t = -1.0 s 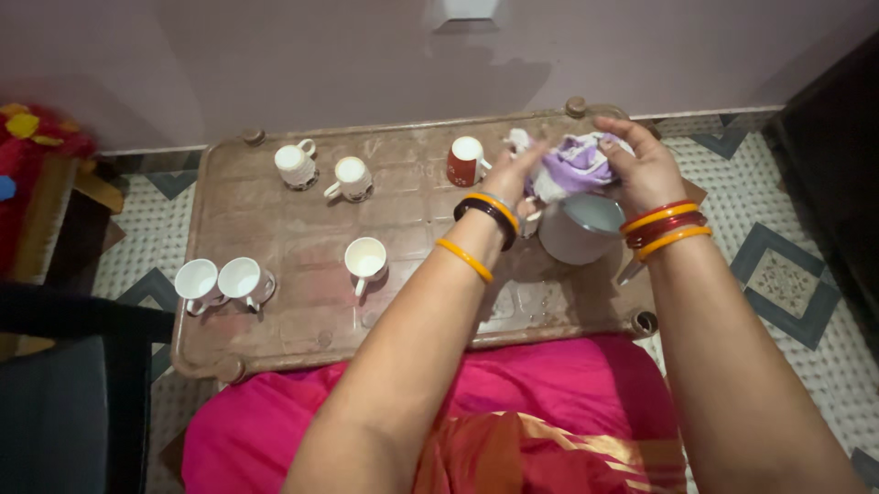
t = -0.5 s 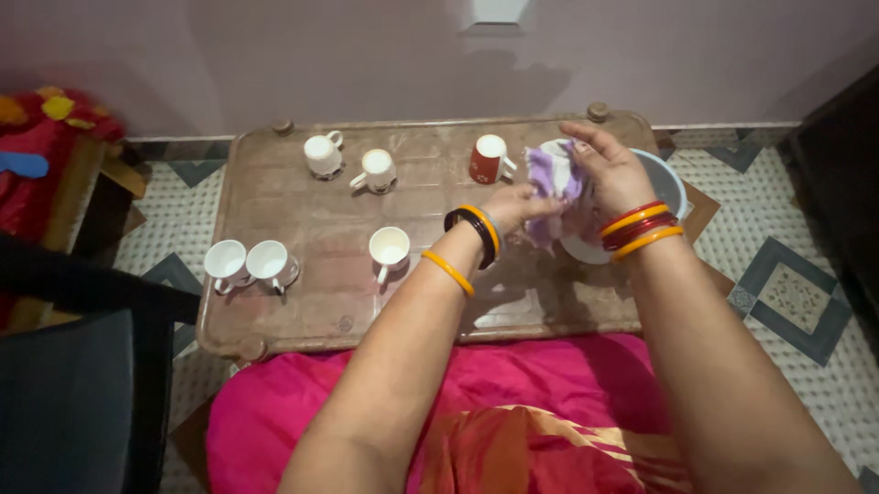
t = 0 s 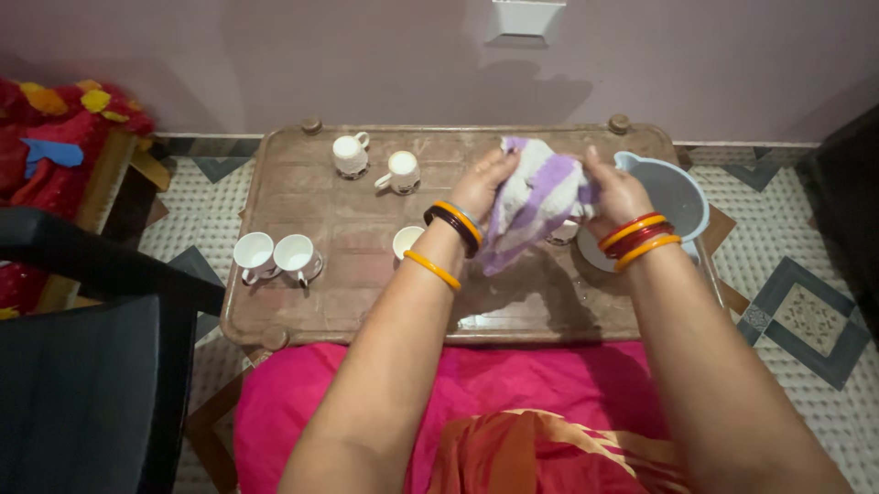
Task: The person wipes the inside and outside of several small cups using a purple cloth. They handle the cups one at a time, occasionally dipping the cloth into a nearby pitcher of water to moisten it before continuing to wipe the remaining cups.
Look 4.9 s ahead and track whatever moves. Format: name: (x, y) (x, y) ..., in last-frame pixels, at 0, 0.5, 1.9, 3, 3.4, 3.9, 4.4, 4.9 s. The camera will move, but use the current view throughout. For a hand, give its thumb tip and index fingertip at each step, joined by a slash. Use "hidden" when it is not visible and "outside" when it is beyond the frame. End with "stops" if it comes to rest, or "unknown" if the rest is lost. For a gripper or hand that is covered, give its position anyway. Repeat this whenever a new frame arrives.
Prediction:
purple and white striped cloth: (533, 196) (495, 190) (483, 229) (478, 253) (487, 251) (486, 248) (471, 216) (469, 235)
white cup with black floral pattern: (408, 246) hidden (439, 225) (462, 224) (467, 215) (471, 205) (460, 218) (458, 201)
left hand: (514, 158)/(528, 150) (472, 150)/(483, 129) (431, 213)/(440, 204) (453, 193)/(470, 213) (470, 228)/(462, 191) (461, 210)/(467, 219) (456, 202)/(464, 215) (444, 196)/(452, 211)
right hand: (591, 153)/(571, 159) (550, 198)/(524, 189) (489, 187)/(484, 189) (485, 205)/(480, 194) (509, 192)/(489, 202) (510, 192)/(499, 185) (478, 208)/(476, 195) (469, 222)/(464, 212)

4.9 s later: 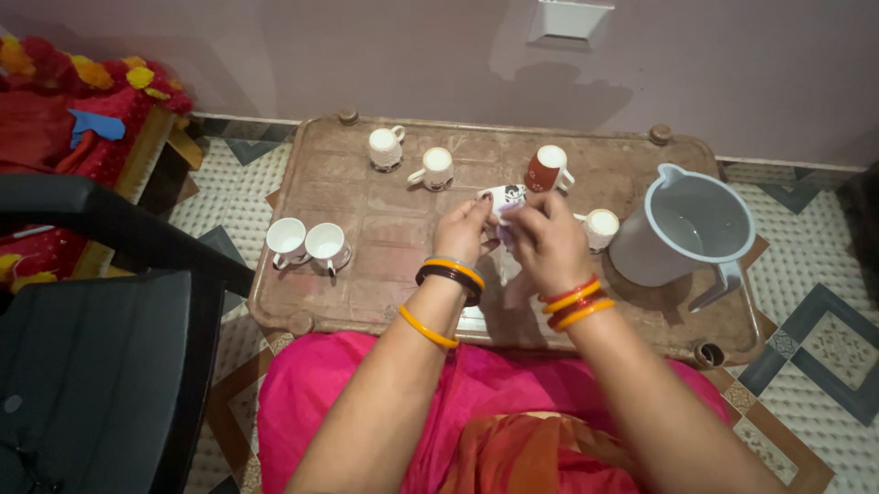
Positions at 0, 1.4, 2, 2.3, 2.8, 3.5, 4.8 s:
purple and white striped cloth: (512, 239) (531, 261) (530, 269) (513, 249) (516, 243) (525, 237) (513, 267)
white cup with black floral pattern: (504, 204) (512, 223) (508, 225) (499, 212) (499, 210) (503, 214) (515, 223)
left hand: (484, 199)/(491, 214) (488, 211)/(490, 222) (483, 212)/(486, 224) (470, 205)/(472, 223) (472, 203)/(472, 216) (472, 207)/(471, 222) (481, 203)/(485, 212)
right hand: (513, 226)/(509, 215) (531, 209)/(523, 196) (531, 216)/(528, 200) (525, 239)/(521, 223) (526, 230)/(524, 215) (521, 225)/(532, 207) (520, 234)/(540, 196)

